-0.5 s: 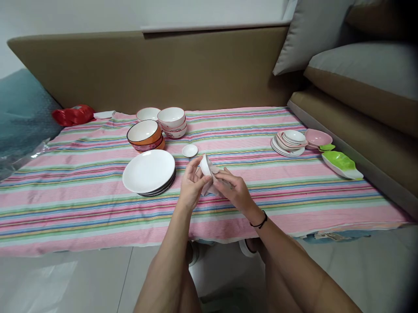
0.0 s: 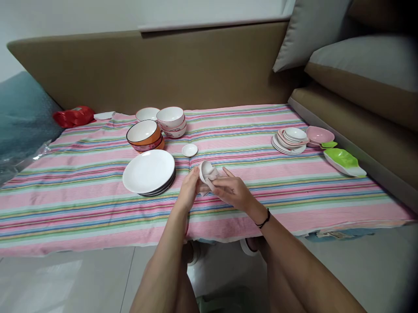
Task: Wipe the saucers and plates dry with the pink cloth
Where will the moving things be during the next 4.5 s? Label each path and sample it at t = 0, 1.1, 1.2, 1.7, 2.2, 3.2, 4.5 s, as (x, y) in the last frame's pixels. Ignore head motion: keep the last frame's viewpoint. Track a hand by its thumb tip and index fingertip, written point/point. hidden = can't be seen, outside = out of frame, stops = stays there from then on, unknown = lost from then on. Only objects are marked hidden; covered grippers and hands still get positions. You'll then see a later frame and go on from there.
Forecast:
small white saucer: (206, 172) (201, 177) (201, 176) (202, 172) (197, 171) (201, 174) (204, 178)
pink cloth: (215, 175) (205, 176) (203, 174) (213, 180) (205, 182) (205, 177) (204, 172)
left hand: (199, 167)/(209, 165) (200, 167)/(207, 176) unknown
right hand: (212, 189)/(210, 195) (199, 198)/(196, 180) (202, 196)/(196, 183) (212, 185)/(209, 187) (207, 187)/(196, 182) (198, 196)/(198, 177) (207, 190)/(201, 188)

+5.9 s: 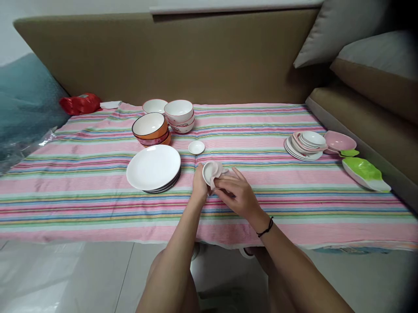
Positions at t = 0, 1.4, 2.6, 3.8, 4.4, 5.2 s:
small white saucer: hidden hidden hidden hidden (225, 170) (234, 174)
pink cloth: (218, 173) (220, 177) (224, 179) (221, 175) (223, 180) (224, 170)
right hand: (217, 189)/(210, 187) (227, 175)/(217, 175) (238, 161)/(238, 159) (221, 173)/(215, 163) (223, 170)/(220, 156) (237, 159)/(228, 157)

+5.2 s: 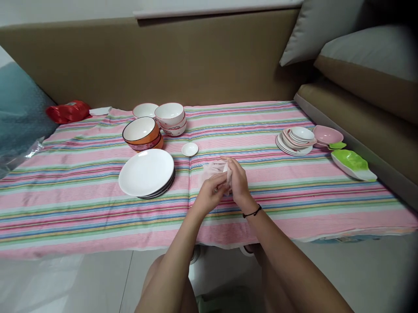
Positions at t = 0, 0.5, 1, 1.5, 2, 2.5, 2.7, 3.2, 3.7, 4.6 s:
small white saucer: (228, 175) (225, 168) (227, 173) (220, 167) (217, 168) (213, 170) (212, 161) (222, 164) (239, 154) (303, 129)
pink cloth: (215, 171) (213, 172) (210, 170) (226, 183) (227, 179) (225, 181) stops
left hand: (231, 184)/(238, 182) (227, 175)/(229, 162) (224, 185)/(237, 182) (214, 184)/(228, 172) (218, 181)/(225, 171) (216, 172)/(213, 168) (214, 173)/(216, 170) (211, 169)/(209, 160) (212, 163)/(220, 155) (212, 164)/(221, 160)
right hand: (230, 159)/(221, 158) (230, 162)/(221, 154) (234, 158)/(214, 166) (230, 158)/(224, 169) (230, 164)/(229, 161) (237, 161)/(233, 158) (228, 163)/(223, 162) (230, 165)/(227, 162) (248, 158)/(244, 158) (311, 131)/(308, 131)

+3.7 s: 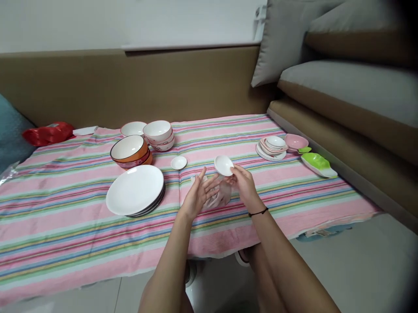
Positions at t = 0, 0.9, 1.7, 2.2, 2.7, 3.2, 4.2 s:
small white saucer: (224, 165) (277, 139) (273, 141) stops
pink cloth: (217, 196) (217, 196) (208, 194) (212, 194) (211, 191) (203, 222) (209, 226)
left hand: (200, 175)/(207, 168) (200, 176)/(209, 172) (196, 183)/(196, 176) (209, 186)/(213, 186) (190, 176)/(188, 181) (189, 172)/(192, 174) (196, 199)/(194, 208)
right hand: (231, 168)/(228, 168) (283, 141)/(280, 140) (235, 165)/(231, 165) (223, 178)/(220, 181) (238, 173)/(236, 179) (195, 188)/(196, 194) (202, 207)/(212, 214)

